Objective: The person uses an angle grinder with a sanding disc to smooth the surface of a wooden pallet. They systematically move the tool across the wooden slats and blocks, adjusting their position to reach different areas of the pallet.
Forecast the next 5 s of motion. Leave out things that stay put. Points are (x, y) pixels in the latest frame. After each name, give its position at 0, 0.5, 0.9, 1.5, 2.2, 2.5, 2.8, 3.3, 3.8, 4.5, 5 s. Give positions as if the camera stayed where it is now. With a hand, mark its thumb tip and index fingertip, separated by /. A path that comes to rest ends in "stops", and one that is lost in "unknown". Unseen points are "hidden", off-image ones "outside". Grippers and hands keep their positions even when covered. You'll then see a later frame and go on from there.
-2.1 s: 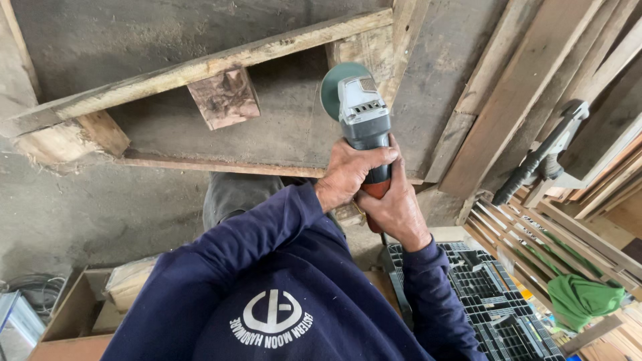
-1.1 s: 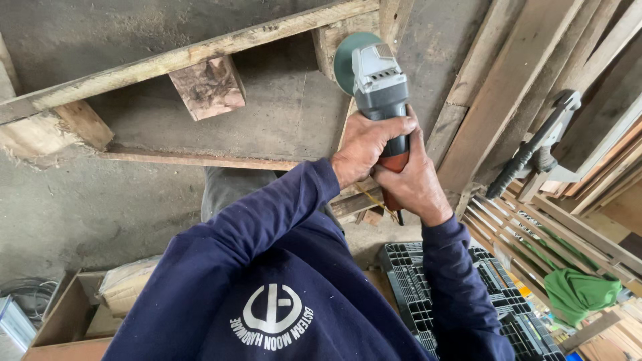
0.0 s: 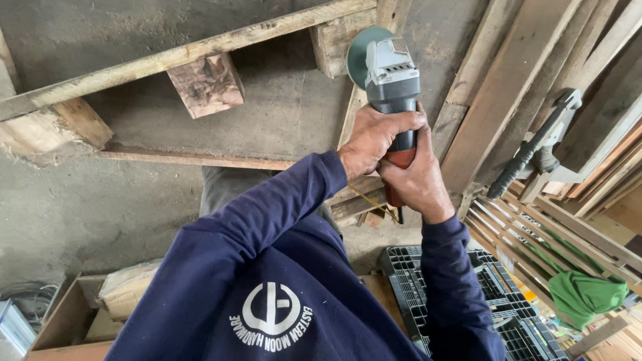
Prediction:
angle grinder with green sanding disc: (392, 90) (381, 117) (400, 110) (293, 175) outside outside outside outside outside outside outside
left hand: (419, 117)/(416, 112) (406, 145)/(405, 138) (420, 146)/(415, 137) (317, 206)/(315, 191) outside/(7, 208) outside outside outside outside outside outside
right hand: (380, 161)/(419, 101) (375, 183)/(410, 130) (384, 181)/(418, 128) (289, 241)/(309, 200) (23, 271)/(40, 192) outside outside outside outside outside outside

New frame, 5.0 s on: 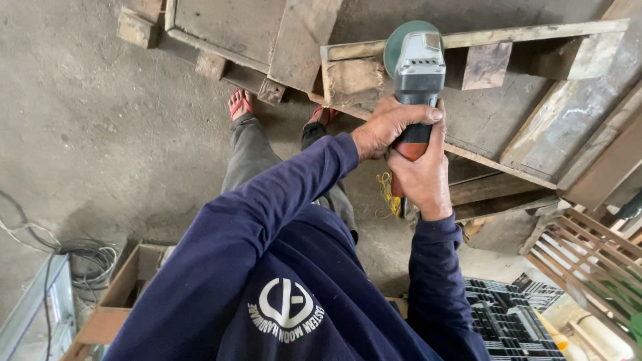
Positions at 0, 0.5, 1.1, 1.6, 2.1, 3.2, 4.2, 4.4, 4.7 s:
angle grinder with green sanding disc: (418, 81) (337, 138) (334, 132) (333, 142) (340, 128) (335, 147) (348, 147) (336, 155) (354, 153)
left hand: (432, 113)/(433, 114) (357, 166)/(356, 152) (354, 162)/(353, 153) (355, 167)/(354, 154) (359, 159)/(359, 151) (355, 177)/(353, 163) (365, 175)/(365, 160) (354, 181)/(353, 163) (370, 180)/(369, 162)
right hand: (390, 148)/(443, 101) (324, 198)/(363, 147) (318, 192)/(358, 144) (320, 201)/(356, 149) (326, 191)/(365, 142) (323, 204)/(360, 157) (333, 198)/(369, 158) (321, 202)/(357, 160) (336, 196)/(374, 160)

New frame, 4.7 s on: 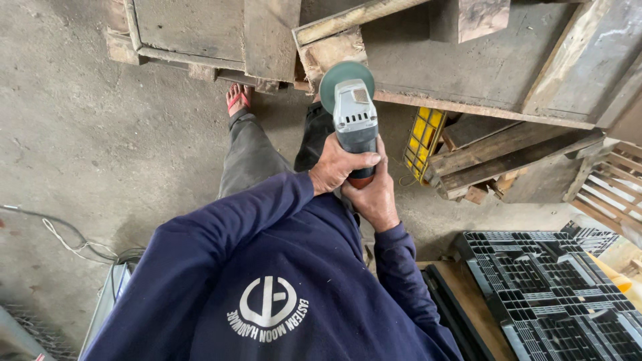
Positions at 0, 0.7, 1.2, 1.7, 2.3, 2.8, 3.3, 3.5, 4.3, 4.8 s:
angle grinder with green sanding disc: (356, 130) (360, 125) (361, 116) (370, 111) (379, 98) (370, 100) (378, 96) (364, 100) (378, 92) (360, 110)
left hand: (376, 159)/(375, 138) (379, 154)/(376, 133) (374, 150)/(359, 121) (385, 140)/(371, 105) (390, 135)/(373, 110) (384, 136)/(370, 110) (387, 133)/(380, 110) (379, 135)/(371, 111) (385, 131)/(373, 107) (383, 142)/(376, 118)
right hand: (342, 180)/(380, 135) (341, 175)/(381, 132) (329, 164)/(360, 129) (331, 157)/(364, 126) (338, 147)/(360, 126) (334, 144)/(359, 123) (338, 138)/(364, 118) (332, 146)/(367, 114) (338, 143)/(362, 119) (331, 161)/(360, 126)

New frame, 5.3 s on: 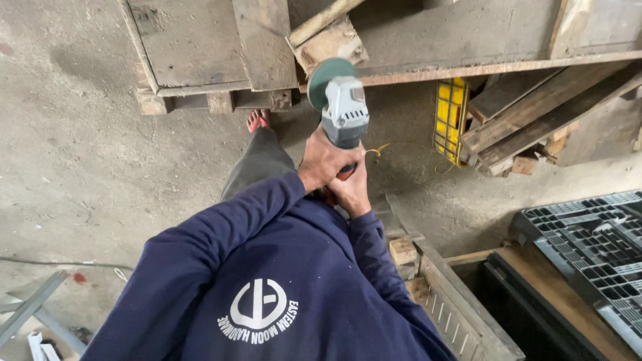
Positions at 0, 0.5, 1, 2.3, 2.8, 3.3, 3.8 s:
angle grinder with green sanding disc: (345, 121) (346, 131) (319, 142) (301, 109) (299, 114) (309, 122) (320, 108)
left hand: (359, 154)/(345, 132) (357, 163)/(343, 137) (334, 166)/(327, 144) (326, 132)/(328, 123) (324, 136)/(326, 128) (336, 142)/(334, 130) (346, 135)/(346, 126)
right hand: (323, 172)/(343, 146) (318, 177)/(343, 153) (296, 187)/(332, 147) (305, 173)/(328, 115) (305, 177)/(330, 117) (311, 181)/(336, 124) (322, 174)/(351, 116)

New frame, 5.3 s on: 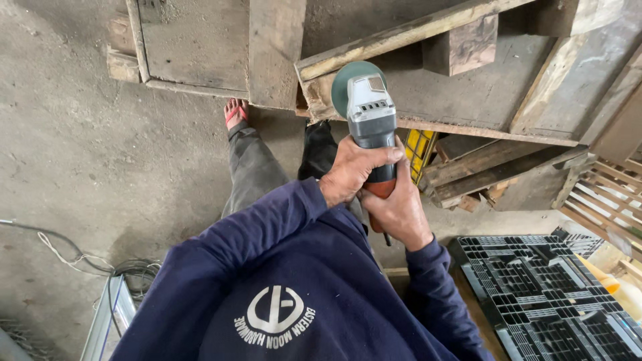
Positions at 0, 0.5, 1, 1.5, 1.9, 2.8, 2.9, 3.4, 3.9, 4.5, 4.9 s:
angle grinder with green sanding disc: (372, 122) (376, 129) (372, 169) (373, 123) (372, 156) (381, 147) (384, 134) (379, 160) (377, 160) (356, 143) (356, 149)
left hand: (397, 153)/(397, 145) (403, 158)/(401, 148) (395, 195)/(394, 185) (402, 149)/(400, 142) (395, 184)/(392, 171) (409, 176)/(398, 167) (415, 160)/(404, 153) (406, 186)/(383, 169) (397, 191)/(379, 164) (369, 181)/(360, 158) (371, 184)/(367, 170)
right hand: (362, 190)/(399, 139) (370, 195)/(405, 140) (356, 227)/(393, 176) (371, 190)/(402, 133) (360, 213)/(393, 164) (371, 214)/(394, 162) (380, 202)/(396, 157) (371, 218)/(381, 181) (357, 215)/(375, 178) (330, 202)/(357, 162) (335, 207)/(362, 165)

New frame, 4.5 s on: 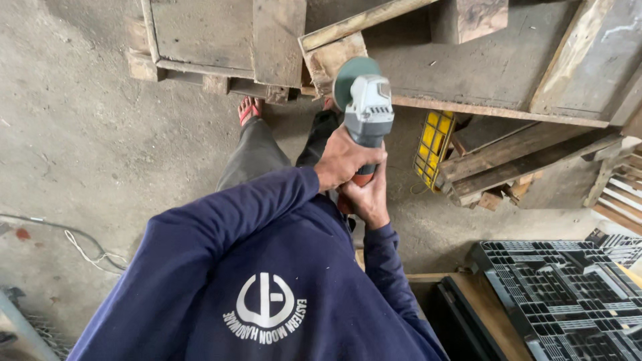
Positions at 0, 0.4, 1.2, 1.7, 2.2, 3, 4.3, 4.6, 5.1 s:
angle grinder with green sanding disc: (367, 121) (367, 125) (343, 121) (366, 123) (336, 112) (394, 100) (577, 66) outside outside
left hand: (380, 158)/(372, 137) (382, 159)/(379, 147) (372, 151)/(367, 142) (378, 159)/(376, 139) (345, 147)/(343, 122) (397, 139)/(398, 111) (515, 127)/(504, 102) (549, 127)/(593, 97) (578, 93)/(637, 55)
right hand: (341, 182)/(370, 143) (345, 185)/(374, 145) (336, 189)/(361, 134) (335, 178)/(373, 140) (301, 155)/(345, 125) (352, 142)/(390, 116) (538, 98)/(549, 80) (625, 58)/(623, 50) outside

